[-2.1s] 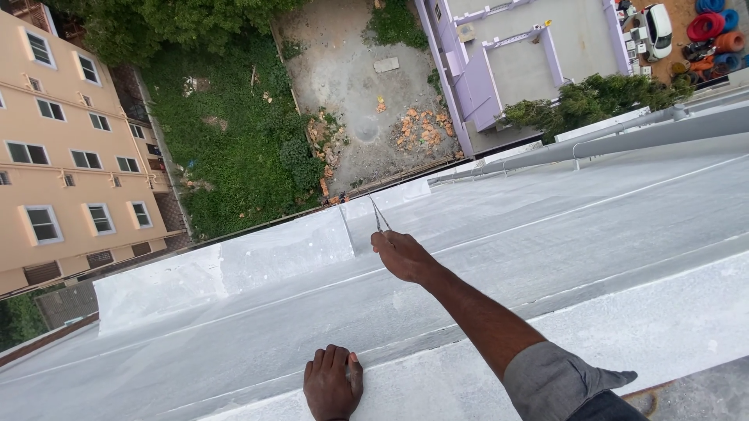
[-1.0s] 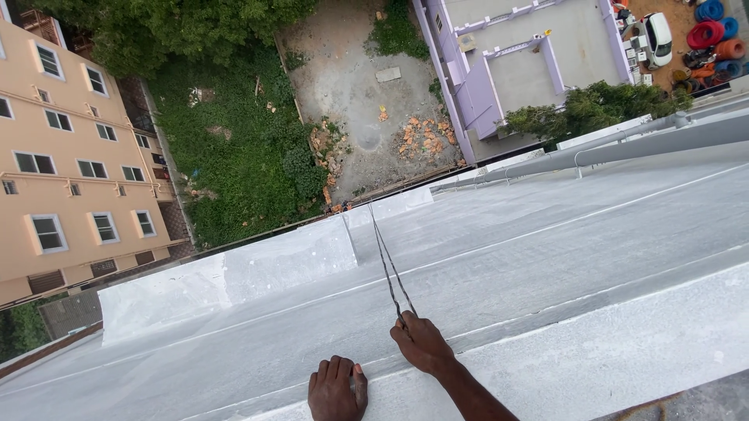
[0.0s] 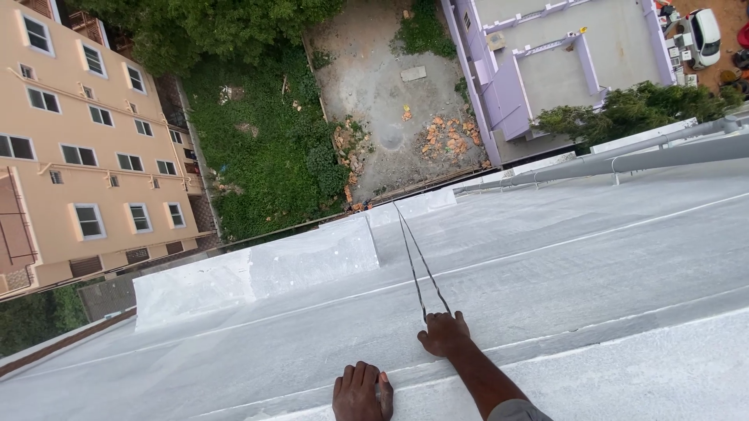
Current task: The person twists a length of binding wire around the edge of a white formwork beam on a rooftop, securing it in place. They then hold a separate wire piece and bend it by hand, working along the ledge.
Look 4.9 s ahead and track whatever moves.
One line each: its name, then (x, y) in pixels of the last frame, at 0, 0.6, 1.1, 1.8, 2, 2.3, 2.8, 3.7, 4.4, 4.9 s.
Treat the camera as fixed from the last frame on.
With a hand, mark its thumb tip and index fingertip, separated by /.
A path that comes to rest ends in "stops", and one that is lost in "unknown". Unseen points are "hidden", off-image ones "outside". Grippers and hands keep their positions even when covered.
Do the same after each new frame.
thin dark grey wire loop: (428, 287) (407, 281) (410, 279) (414, 278) (408, 282) (403, 281) (405, 270) (408, 273) (402, 264) (411, 280)
left hand: (380, 372)/(377, 378) (386, 365)/(381, 371) (383, 362)/(379, 367) (384, 364)/(380, 368) (386, 358)/(382, 365) (383, 361)/(378, 366) (385, 370)/(381, 376) (382, 361)/(377, 369) (380, 352)/(374, 359) (380, 341)/(374, 356)
right hand: (423, 334)/(434, 324) (399, 324)/(412, 317) (400, 322)/(413, 310) (414, 330)/(416, 313) (408, 322)/(409, 311) (404, 322)/(407, 316) (405, 324)/(404, 319) (400, 315)/(408, 312) (406, 313)/(408, 310) (409, 320)/(418, 309)

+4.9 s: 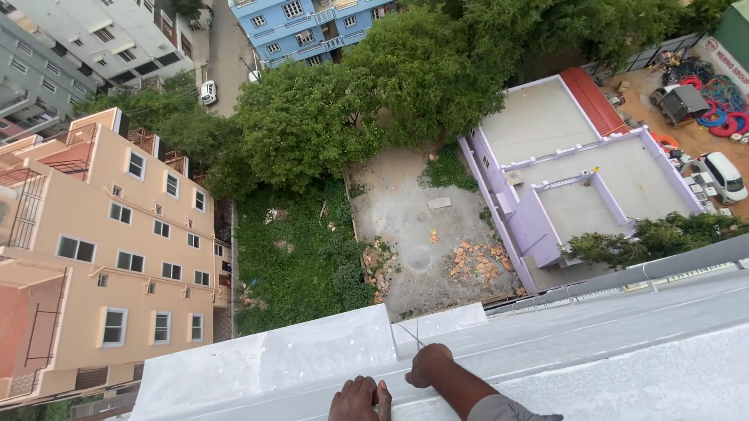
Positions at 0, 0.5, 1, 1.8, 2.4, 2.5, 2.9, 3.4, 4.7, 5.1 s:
thin dark grey wire loop: (418, 339) (422, 333) (414, 322) (422, 306) (429, 292) (435, 277) (446, 305) (421, 327) (379, 322) (391, 321)
left hand: (380, 385)/(373, 403) (389, 344)/(386, 338) (423, 350)/(415, 353) (436, 315)/(412, 336) (429, 283)/(423, 327) (434, 282)/(426, 326) (449, 302)/(431, 343) (418, 334)/(408, 370) (353, 321)/(358, 329) (364, 314)/(408, 349)
right hand: (414, 381)/(425, 372) (434, 379)/(430, 370) (413, 370)/(417, 373) (434, 367)/(433, 351) (440, 320)/(433, 285) (441, 318)/(433, 290) (451, 350)/(454, 346) (427, 363)/(428, 357) (379, 357)/(398, 371) (406, 265)/(386, 308)

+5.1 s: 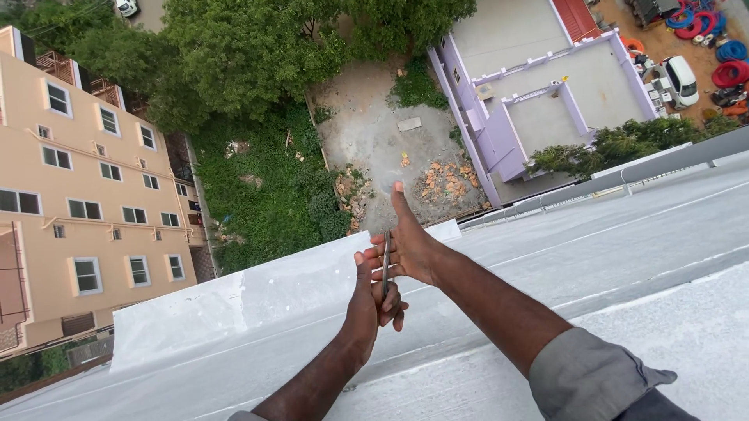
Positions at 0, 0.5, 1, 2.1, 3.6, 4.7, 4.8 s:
thin dark grey wire loop: (386, 263) (407, 280) (362, 285) (404, 285) (365, 258) (403, 289) (428, 301)
left hand: (356, 258)/(408, 291) (359, 252)/(400, 263) (248, 253)/(320, 257) (369, 273)/(398, 288) (277, 273)/(342, 270) (342, 278)/(404, 295) (396, 304)/(422, 327)
right hand: (400, 199)/(379, 249) (429, 227)/(405, 275) (384, 252)/(383, 300) (410, 247)/(397, 299) (355, 291)/(365, 309) (391, 317)/(403, 341) (430, 259)/(419, 297)

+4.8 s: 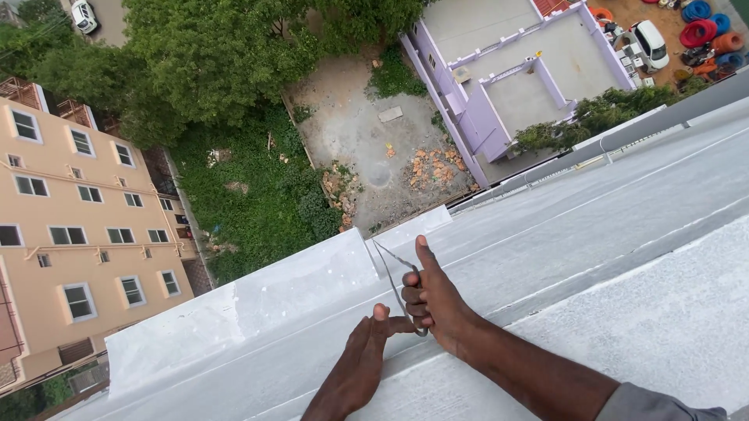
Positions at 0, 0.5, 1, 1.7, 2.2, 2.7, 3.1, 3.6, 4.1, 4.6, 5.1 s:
thin dark grey wire loop: (404, 298) (374, 290) (336, 293) (332, 280) (391, 273) (350, 283) (323, 283) (372, 297) (345, 268) (391, 249) (359, 281)
left hand: (370, 305)/(405, 324) (364, 288)/(377, 322) (271, 276)/(296, 289) (301, 281)/(335, 321) (339, 277)/(399, 297) (292, 279)/(339, 312) (242, 276)/(306, 257) (311, 276)/(343, 307) (252, 270)/(304, 265) (386, 282)/(389, 289) (344, 269)/(360, 289)
right hand: (399, 255)/(394, 296) (367, 266)/(381, 288) (354, 328)/(350, 287) (346, 228)/(343, 277) (391, 235)/(381, 285) (355, 249)/(352, 286) (338, 280)/(369, 325) (361, 226)/(368, 268) (362, 285)/(403, 300) (398, 224)/(385, 262) (339, 234)/(346, 269)

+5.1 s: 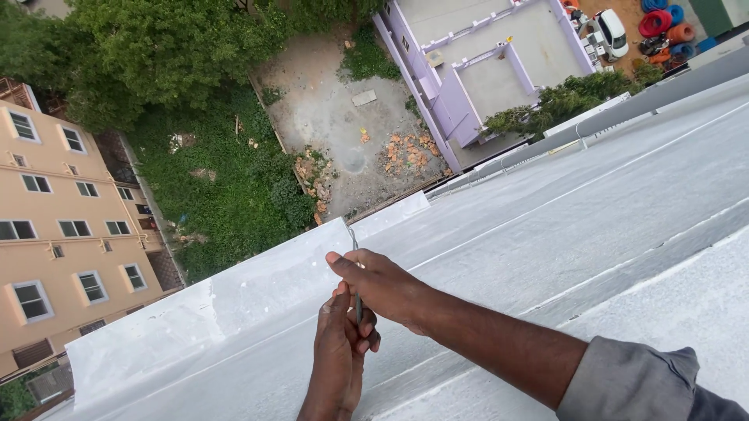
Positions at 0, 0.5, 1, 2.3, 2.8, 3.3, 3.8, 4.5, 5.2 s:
thin dark grey wire loop: (357, 298) (333, 287) (383, 271) (348, 311) (378, 265) (451, 216) hidden hidden hidden
left hand: (338, 285)/(357, 306) (280, 294)/(322, 295) (332, 288)/(392, 290) (373, 311)/(336, 306) (397, 300)/(372, 299) (393, 290)/(396, 310) outside outside outside
right hand: (332, 247)/(340, 282) (366, 330)/(359, 306) (376, 245)/(379, 287) (539, 363)/(532, 309) (573, 374)/(564, 331) (572, 370)/(567, 325) (591, 391)/(574, 333) (578, 387)/(565, 331) (576, 386)/(565, 331)

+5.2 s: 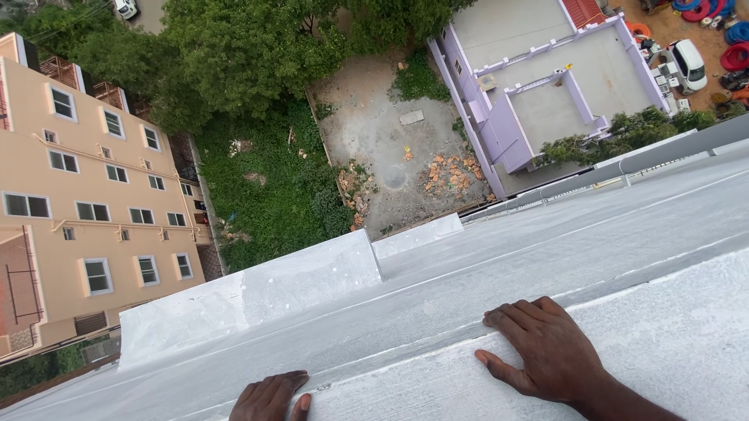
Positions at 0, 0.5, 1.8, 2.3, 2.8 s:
left hand: (307, 391)/(302, 378) (308, 389)/(302, 376) (315, 373)/(310, 368) (325, 356)/(317, 355) (331, 340)/(323, 340)
right hand: (480, 356)/(487, 319) (480, 354)/(488, 318) (485, 336)/(490, 305) unknown

